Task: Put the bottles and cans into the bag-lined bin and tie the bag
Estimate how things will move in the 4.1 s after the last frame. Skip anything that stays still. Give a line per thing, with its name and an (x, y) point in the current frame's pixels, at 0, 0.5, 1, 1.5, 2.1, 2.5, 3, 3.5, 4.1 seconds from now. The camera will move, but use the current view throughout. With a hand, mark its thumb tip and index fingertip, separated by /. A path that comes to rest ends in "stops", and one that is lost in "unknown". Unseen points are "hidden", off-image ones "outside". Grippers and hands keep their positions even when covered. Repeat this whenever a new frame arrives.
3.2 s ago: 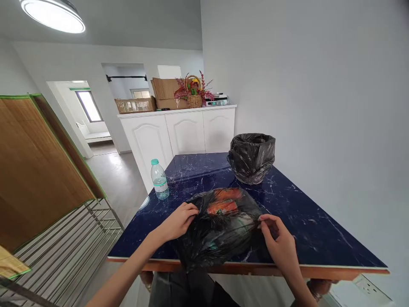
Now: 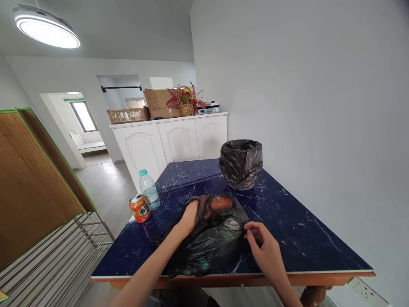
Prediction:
orange soda can: (220, 203) (158, 223) (125, 225) (130, 221) stops
clear bottle with teal cap: hidden hidden hidden hidden hidden hidden (223, 246) (223, 246) (193, 244)
black plastic bag: (208, 235) (207, 234) (203, 235) (204, 236) (208, 234) (212, 243) (206, 246) (203, 245) (200, 257)
left hand: (213, 209)/(213, 202) (158, 223)/(150, 212) (131, 218)/(116, 219) (137, 210)/(121, 208) (187, 231)/(192, 233) (214, 239)/(210, 242) (187, 253)/(189, 254) (206, 281)/(205, 267) (170, 251)/(173, 239)
right hand: (248, 229)/(245, 228) (248, 231)/(245, 229) (247, 232)/(245, 230) (248, 231)/(246, 230) (248, 231)/(246, 229) (248, 231)/(245, 229) (248, 231)/(246, 230) (248, 231)/(246, 230) (237, 238)/(231, 222)

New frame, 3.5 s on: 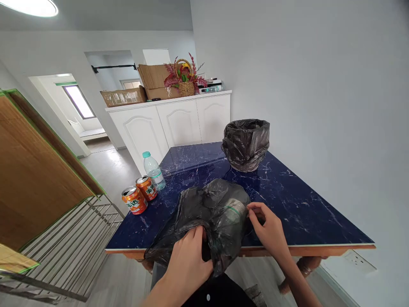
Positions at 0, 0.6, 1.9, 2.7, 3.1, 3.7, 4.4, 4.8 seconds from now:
clear bottle with teal cap: (226, 222) (195, 223) (111, 210) (107, 210) stops
black plastic bag: (204, 223) (203, 233) (194, 234) (194, 235) (188, 234) (199, 238) (207, 223) (215, 234)
left hand: (208, 254)/(207, 242) (173, 229)/(175, 218) (99, 191)/(94, 187) (182, 204)/(172, 193) (176, 184)/(178, 164) (157, 192)/(160, 173) (180, 179)/(179, 167) (198, 196)/(200, 186)
right hand: (249, 210)/(247, 209) (238, 216)/(232, 202) (237, 218)/(233, 209) (240, 214)/(237, 202) (236, 186)/(231, 181) (229, 201)/(227, 193) (250, 193)/(254, 189) (252, 202)/(255, 191)

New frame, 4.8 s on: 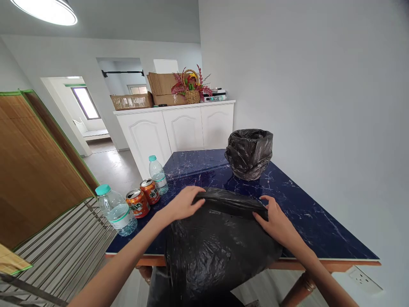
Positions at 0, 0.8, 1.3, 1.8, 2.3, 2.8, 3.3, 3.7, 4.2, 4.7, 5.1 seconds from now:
black plastic bag: (219, 241) (209, 232) (215, 231) (214, 228) (232, 221) (229, 215) (222, 215) (217, 216) (222, 219) stops
left hand: (204, 201)/(204, 192) (209, 221)/(214, 209) (162, 268)/(192, 245) (176, 216)/(175, 225) (214, 207)/(218, 199) (221, 212)/(221, 198) (198, 207)/(199, 196) (178, 219)/(180, 207) (166, 215)/(168, 209) (169, 217)/(169, 212) (182, 206)/(177, 201)
right hand: (257, 211)/(260, 200) (234, 230)/(231, 210) (253, 268)/(245, 226) (262, 238)/(255, 237) (260, 213)/(259, 208) (241, 221)/(240, 206) (245, 223)/(244, 206) (245, 221)/(242, 205) (176, 270)/(178, 230) (175, 264)/(178, 230) (220, 225)/(221, 207)

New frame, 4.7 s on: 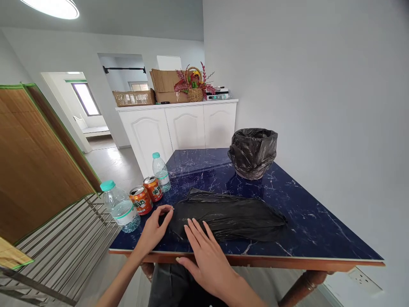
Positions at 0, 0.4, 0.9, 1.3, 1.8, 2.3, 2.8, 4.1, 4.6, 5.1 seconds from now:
black plastic bag: (225, 217) (223, 216) (228, 217) (226, 217) (212, 227) (223, 228) (243, 223) (245, 230) (244, 229) (240, 226)
left hand: (172, 213)/(172, 208) (185, 203)/(180, 198) (190, 200)/(184, 199) (192, 198)/(185, 192) (177, 212)/(175, 202) (203, 196)/(195, 178) (239, 226)/(245, 208) (223, 222)/(220, 230) (239, 220)/(251, 208) (234, 230)/(237, 210)
right hand: (180, 259)/(182, 227) (225, 222)/(225, 204) (211, 238)/(215, 205) (184, 251)/(185, 230) (193, 266)/(185, 260) (239, 238)/(233, 226) (265, 218)/(275, 205) (271, 231)/(263, 222) (240, 227)/(232, 208) (240, 227)/(233, 210)

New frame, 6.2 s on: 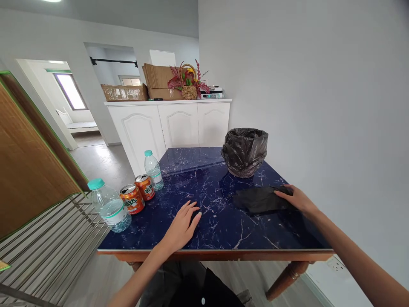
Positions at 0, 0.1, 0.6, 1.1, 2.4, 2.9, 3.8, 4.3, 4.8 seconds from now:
black plastic bag: (266, 199) (269, 196) (276, 195) stops
bin lined with black bag: (245, 153) (245, 153) (245, 153) (245, 153) (245, 153) (245, 153) (235, 156) (212, 186) (205, 188)
left hand: (200, 217)/(201, 211) (200, 217)/(201, 211) (201, 219)/(202, 211) (185, 219)/(187, 206) (180, 220)/(182, 208) (179, 221)/(182, 209) (177, 222)/(181, 210) (177, 222)/(180, 211) (176, 200)/(176, 199)

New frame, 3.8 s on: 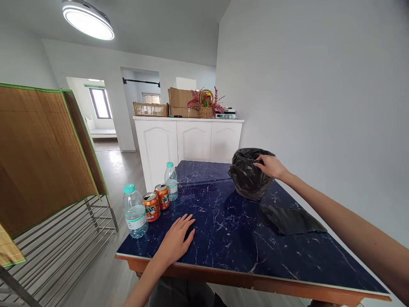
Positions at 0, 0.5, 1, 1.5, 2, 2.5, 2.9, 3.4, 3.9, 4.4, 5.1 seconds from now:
clear bottle with teal cap: (171, 182) (171, 182) (171, 182) (171, 182) (171, 182) (171, 182) (171, 182) (171, 182) (171, 182) (171, 182) (227, 123)
clear bottle with teal cap: (135, 212) (135, 212) (135, 212) (135, 212) (137, 213) (188, 133) (232, 169) (225, 173) (234, 178) stops
bin lined with black bag: (252, 173) (235, 199) (228, 200) stops
left hand: (194, 232)/(197, 221) (194, 232)/(196, 221) (197, 209)/(195, 208) (176, 224)/(179, 217) (142, 191)/(136, 184) (183, 104)/(186, 104) (235, 167)/(229, 163) (223, 180)/(220, 174) (213, 163)/(209, 164) (177, 165)/(170, 159) (217, 109)/(205, 93)
right hand: (255, 163)/(255, 162) (249, 185)/(247, 182) (248, 197)/(248, 171) (248, 231)/(257, 206) (258, 237)/(257, 219) (256, 237)/(253, 221) (256, 235)/(252, 222) (257, 235)/(252, 224) stops

